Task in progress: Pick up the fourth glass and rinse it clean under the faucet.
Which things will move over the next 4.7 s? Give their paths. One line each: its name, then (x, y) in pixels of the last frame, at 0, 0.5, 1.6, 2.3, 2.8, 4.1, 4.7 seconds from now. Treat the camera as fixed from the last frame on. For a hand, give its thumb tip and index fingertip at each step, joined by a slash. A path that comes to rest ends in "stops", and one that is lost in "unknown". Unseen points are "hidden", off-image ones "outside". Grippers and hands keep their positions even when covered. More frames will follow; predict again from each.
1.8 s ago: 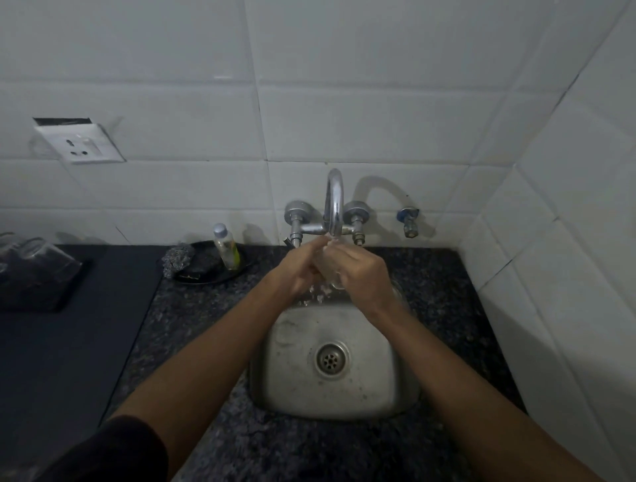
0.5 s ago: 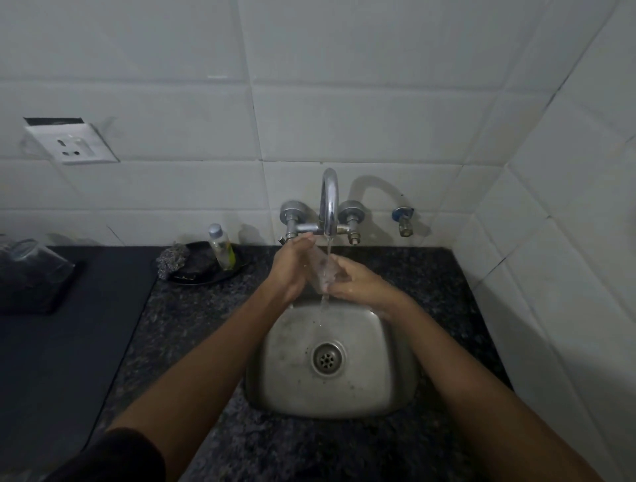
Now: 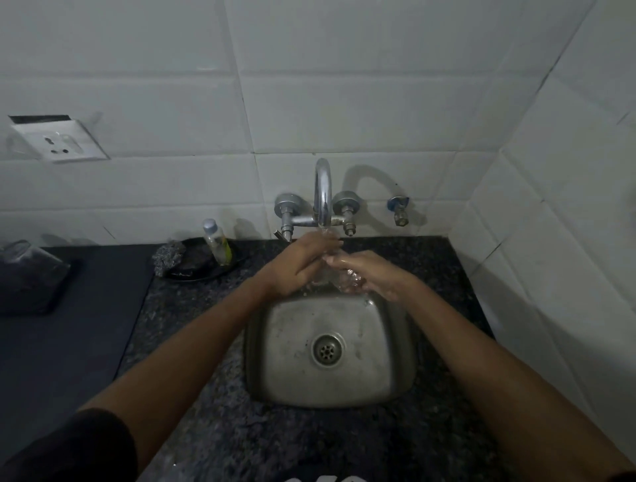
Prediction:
clear drinking glass: (341, 273) (336, 262) (341, 259) (338, 252) (335, 255) (322, 255) (317, 273)
left hand: (326, 257)/(338, 241) (323, 263)/(333, 234) (326, 267)/(330, 236) (320, 261)/(327, 240) (321, 260)/(331, 241) (315, 247)/(332, 248) (325, 257)/(334, 270)
right hand: (325, 258)/(325, 268) (330, 250)/(332, 255) (324, 255)/(335, 246) (322, 255)/(335, 235) (330, 267)/(331, 232) (327, 270)/(323, 246) (338, 277)/(331, 279)

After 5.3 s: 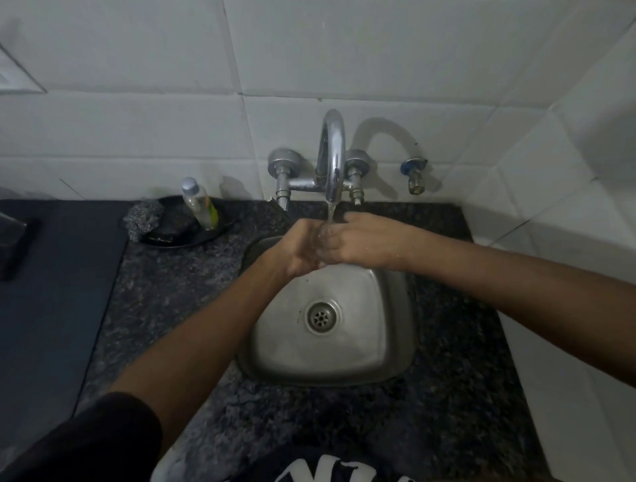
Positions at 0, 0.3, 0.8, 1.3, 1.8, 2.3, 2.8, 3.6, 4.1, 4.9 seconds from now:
clear drinking glass: (326, 244) (326, 246) (322, 238) (324, 239) (323, 243) (325, 236) (323, 236) (327, 244) (324, 262) (323, 247)
left hand: (329, 226)/(342, 231) (334, 229)/(347, 231) (330, 223)/(340, 221) (322, 229)/(340, 229) (327, 218)/(347, 226) (321, 219)/(333, 223) (319, 218)/(342, 226) (316, 222)/(330, 232) (307, 225)/(312, 224) (287, 204)/(286, 207)
right hand: (339, 251)/(330, 253) (346, 247)/(344, 252) (334, 249)/(331, 241) (317, 262)/(318, 250) (348, 247)/(341, 251) (327, 254)/(317, 244) (330, 253)/(317, 247) (312, 252)/(332, 248) (311, 267)/(324, 261) (311, 268)/(317, 234)

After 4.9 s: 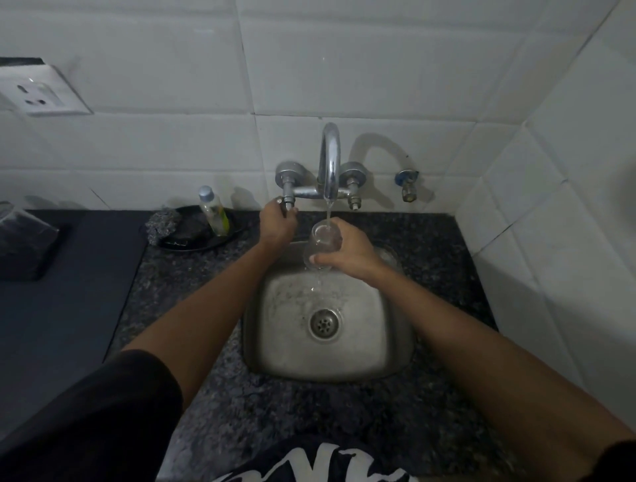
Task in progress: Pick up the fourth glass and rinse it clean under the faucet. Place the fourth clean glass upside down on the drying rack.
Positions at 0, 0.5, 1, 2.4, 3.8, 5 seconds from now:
clear drinking glass: (322, 244) (323, 241) (336, 226) (337, 234) (8, 247) outside
chrome faucet lever handle: (285, 205) (288, 205) (287, 212) (286, 218) (238, 209) hidden
left hand: (291, 209)/(290, 212) (293, 213)/(287, 210) (292, 227)/(281, 203) (297, 243)/(287, 223) (33, 301)/(9, 289) (34, 304)/(3, 297)
right hand: (311, 262)/(317, 233) (313, 256)/(319, 225) (319, 238)/(340, 206) (317, 241)/(342, 210) outside/(5, 235) outside

